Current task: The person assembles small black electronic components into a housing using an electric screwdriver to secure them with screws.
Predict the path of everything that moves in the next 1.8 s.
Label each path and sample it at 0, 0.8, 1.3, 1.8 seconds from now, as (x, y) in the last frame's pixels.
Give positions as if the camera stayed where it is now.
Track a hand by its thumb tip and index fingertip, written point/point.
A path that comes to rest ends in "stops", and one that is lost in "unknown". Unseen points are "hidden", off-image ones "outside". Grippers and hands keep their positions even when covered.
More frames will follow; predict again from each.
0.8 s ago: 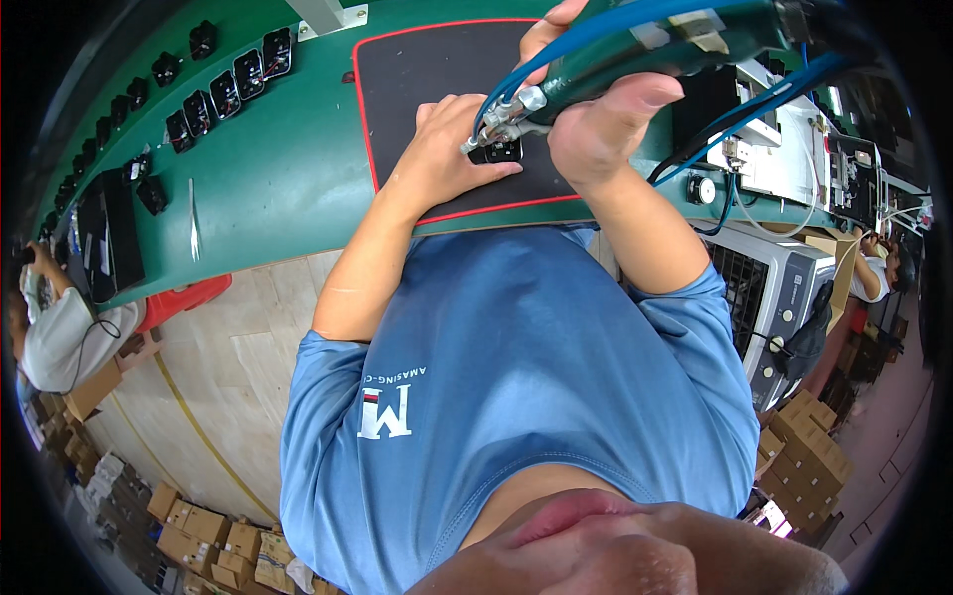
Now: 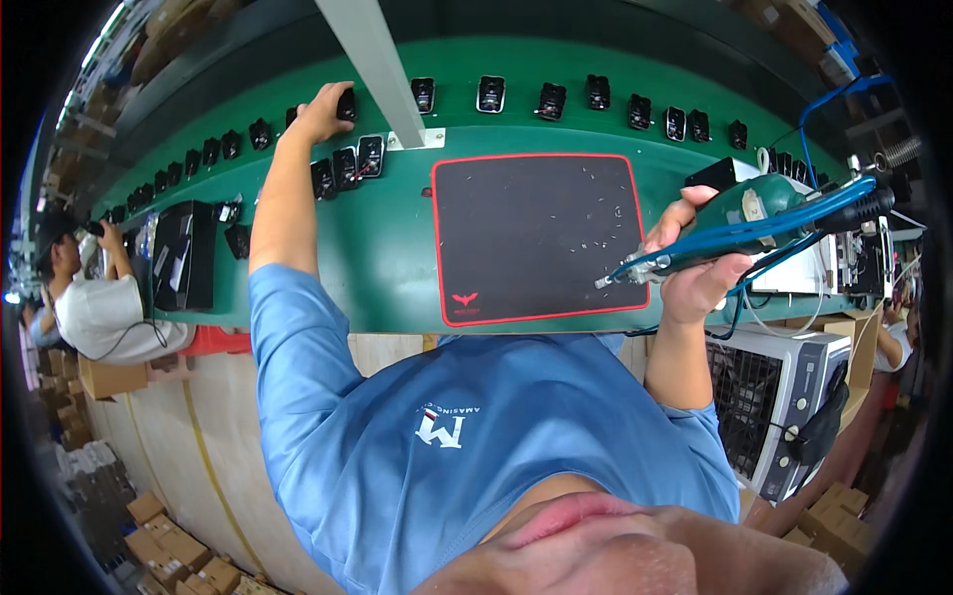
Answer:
green electric screwdriver with blue hose: (722, 223) (736, 224) (668, 203) (657, 205)
small black housing: (293, 118) (311, 128) (536, 252) (536, 253)
left hand: (344, 125)/(351, 80) (329, 141)/(322, 103) (547, 283)/(543, 217) (555, 287)/(550, 222)
right hand: (753, 270)/(684, 185) (754, 271)/(679, 192) (765, 257)/(634, 121) (714, 255)/(654, 141)

